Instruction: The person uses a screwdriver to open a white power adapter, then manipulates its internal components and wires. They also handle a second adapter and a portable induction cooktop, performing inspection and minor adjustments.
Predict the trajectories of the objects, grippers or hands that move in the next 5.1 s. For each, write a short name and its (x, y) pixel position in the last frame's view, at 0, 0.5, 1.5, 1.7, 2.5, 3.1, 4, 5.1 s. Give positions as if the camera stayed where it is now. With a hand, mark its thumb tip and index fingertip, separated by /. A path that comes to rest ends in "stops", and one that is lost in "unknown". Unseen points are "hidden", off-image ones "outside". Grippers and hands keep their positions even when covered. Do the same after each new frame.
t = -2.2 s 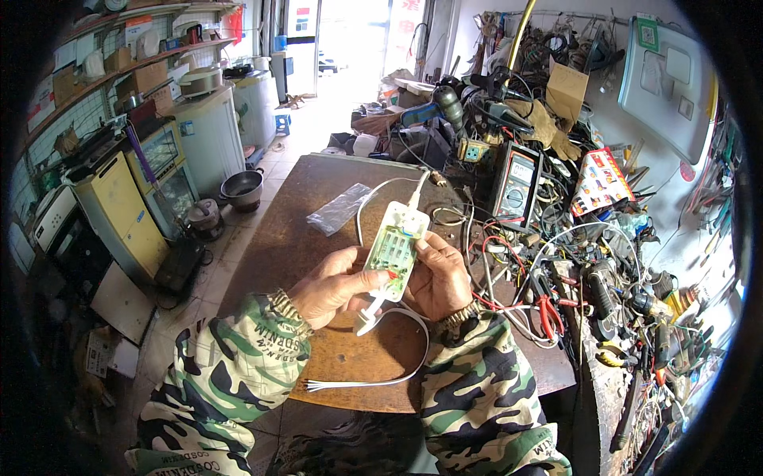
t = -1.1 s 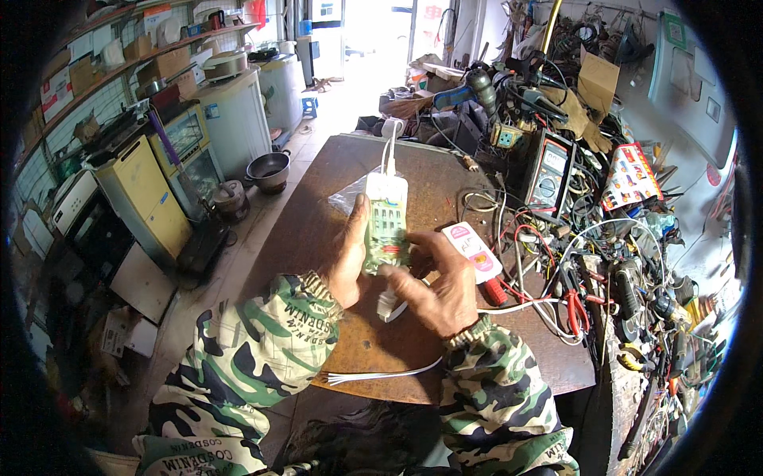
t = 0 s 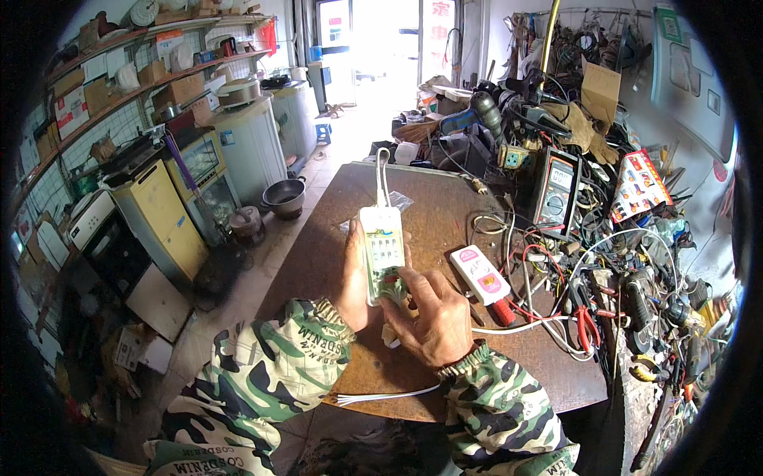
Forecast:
open white controller with circuit board and cords: (383, 253) (385, 257) (397, 264) (398, 267) (398, 268) (393, 264) (381, 246) (391, 248)
left hand: (348, 221)/(401, 232) (349, 223)/(400, 230) (362, 231)/(416, 245) (365, 236)/(418, 249) (384, 245)/(417, 248) (376, 238)/(411, 246) (368, 227)/(402, 223) (411, 259)/(412, 258)
right hand: (392, 304)/(403, 271) (403, 297)/(406, 268) (418, 297)/(416, 278) (420, 299)/(419, 282) (416, 303)/(416, 285) (413, 301)/(414, 275) (403, 283)/(397, 298) (406, 294)/(418, 294)

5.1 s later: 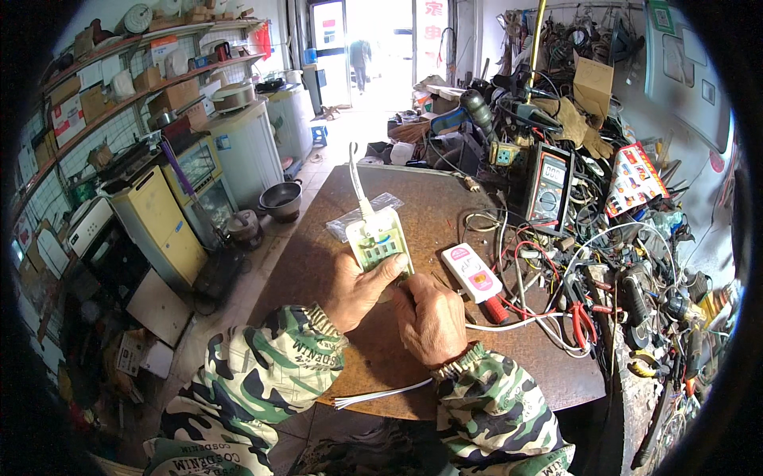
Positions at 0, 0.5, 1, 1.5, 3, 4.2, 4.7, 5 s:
open white controller with circuit board and cords: (380, 248) (377, 246) (377, 244) (379, 244) (358, 235) stops
left hand: (400, 258)/(401, 257) (394, 252)/(399, 253) (396, 252)/(398, 253) (396, 252)/(399, 247) (372, 230)/(376, 224) (374, 228)/(378, 225) stops
right hand: (396, 293)/(408, 293) (392, 292)/(405, 296) (391, 292)/(404, 291) (387, 295)/(399, 298) (388, 295)/(384, 300) (400, 283)/(402, 303) (394, 288)/(393, 304) (394, 287)/(394, 308)

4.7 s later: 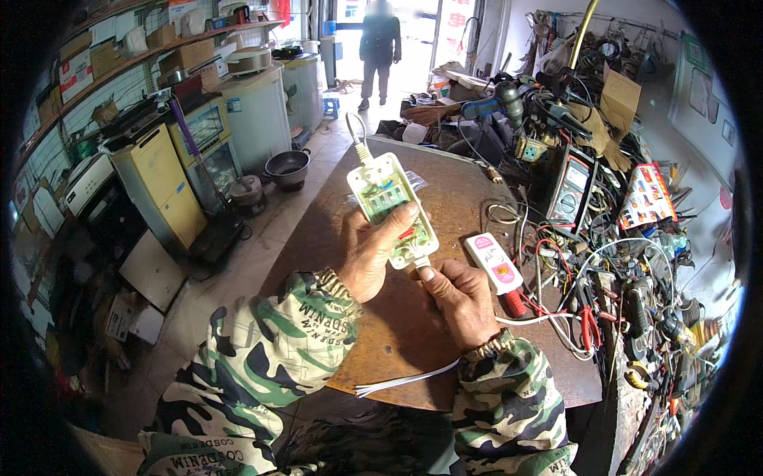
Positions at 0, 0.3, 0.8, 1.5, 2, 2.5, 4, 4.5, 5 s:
open white controller with circuit board and cords: (392, 211) (394, 211) (395, 212) (399, 216) (399, 215) (394, 214) (407, 223) stops
left hand: (411, 209)/(414, 204) (413, 211)/(416, 207) (414, 211)/(417, 208) (418, 212)/(421, 211) (417, 213)/(420, 211) (413, 212)/(415, 206) (425, 225)/(428, 220) (427, 224)/(432, 224) (421, 224)/(424, 219)
right hand: (423, 271)/(419, 287) (423, 271)/(419, 292) (422, 271)/(417, 288) (424, 271)/(413, 278) (425, 272)/(414, 278) (421, 271)/(417, 288) (426, 275)/(415, 272) (429, 277)/(421, 277) (429, 273)/(417, 272)

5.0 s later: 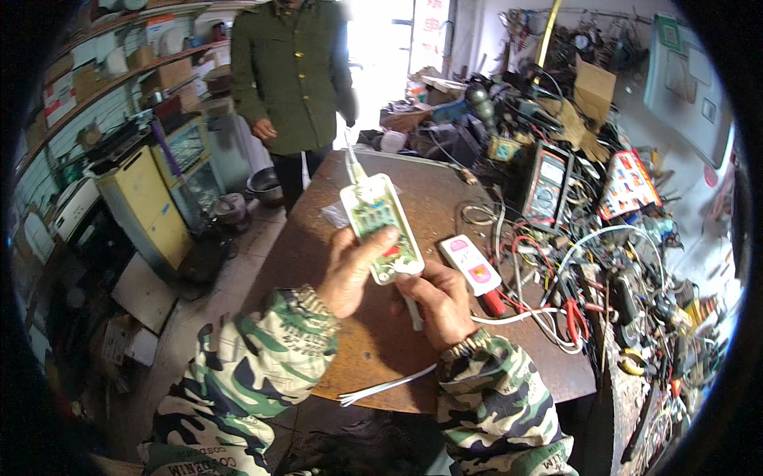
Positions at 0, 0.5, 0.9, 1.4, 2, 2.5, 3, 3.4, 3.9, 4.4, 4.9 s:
open white controller with circuit board and cords: (381, 228) (381, 231) (391, 223) (397, 218) (344, 188) (364, 192) (405, 228) (421, 237) (427, 237) (428, 237) (442, 243)
left hand: (391, 233)/(394, 227) (389, 231)/(392, 225) (406, 250)/(409, 236) (411, 262)/(417, 246) (357, 215)/(360, 201) (368, 222)/(373, 209) (399, 252)/(403, 247) (411, 264)/(416, 255) (410, 270)/(417, 258) (414, 274)/(417, 252) (424, 287)/(427, 257)
right hand: (403, 279)/(393, 279) (398, 276)/(386, 278) (409, 269)/(396, 270) (425, 259)/(406, 267) (486, 227)/(469, 237) (500, 224)/(486, 235) (468, 285)/(460, 268) (470, 282)/(460, 276) (466, 279)/(461, 266) (466, 257)/(468, 244) (436, 279)/(439, 263)

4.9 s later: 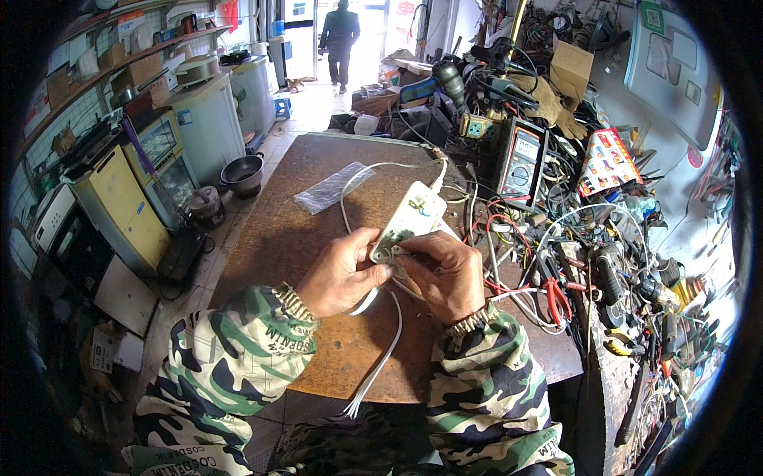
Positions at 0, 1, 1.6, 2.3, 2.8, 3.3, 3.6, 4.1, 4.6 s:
open white controller with circuit board and cords: (409, 224) (406, 215) (406, 214) (406, 215) (399, 217) (383, 204) (373, 194) (391, 213) (396, 221)
red-handled screwdriver: (465, 282) (465, 282) (465, 282) (465, 282) (465, 282) (465, 282) (465, 282) (466, 278) (499, 258)
left hand: (392, 271)/(395, 239) (391, 264)/(392, 236) (394, 261)/(396, 232) (386, 256)/(389, 232) (381, 247)/(386, 242) (367, 233)/(374, 222) (360, 226)/(366, 214) (375, 241)/(380, 236) (382, 251)/(384, 239)
right hand: (405, 262)/(406, 245) (402, 264)/(402, 249) (404, 265)/(402, 252) (400, 267)/(403, 234) (449, 229)/(450, 218) (437, 240)/(436, 236) (492, 212)/(491, 210) (467, 284)/(483, 276) (511, 257)/(513, 252)

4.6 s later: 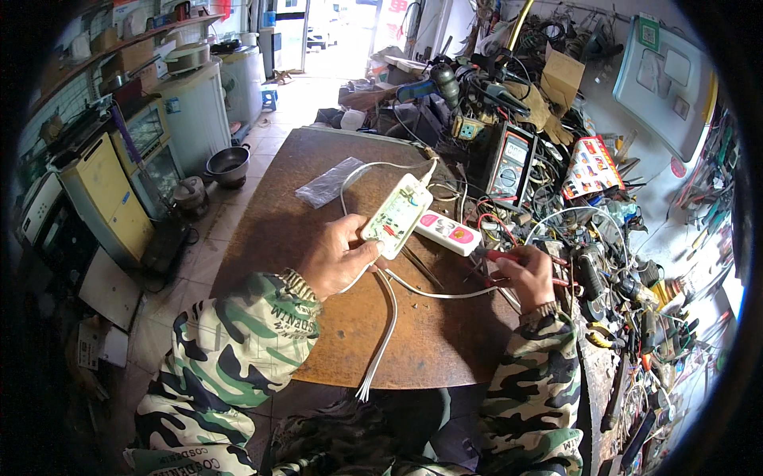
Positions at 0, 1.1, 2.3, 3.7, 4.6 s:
open white controller with circuit board and cords: (397, 217) (406, 222) (406, 217) (411, 221) (416, 220)
red-handled screwdriver: (492, 255) (460, 283) (466, 287) (464, 252) (413, 251)
left hand: (383, 244)/(384, 234) (398, 257)/(384, 236) (385, 255)/(383, 234) stops
right hand: (502, 254)/(503, 250) (469, 303)/(498, 277) (470, 294)/(488, 280) (482, 263)/(469, 251) (417, 264)/(419, 246)

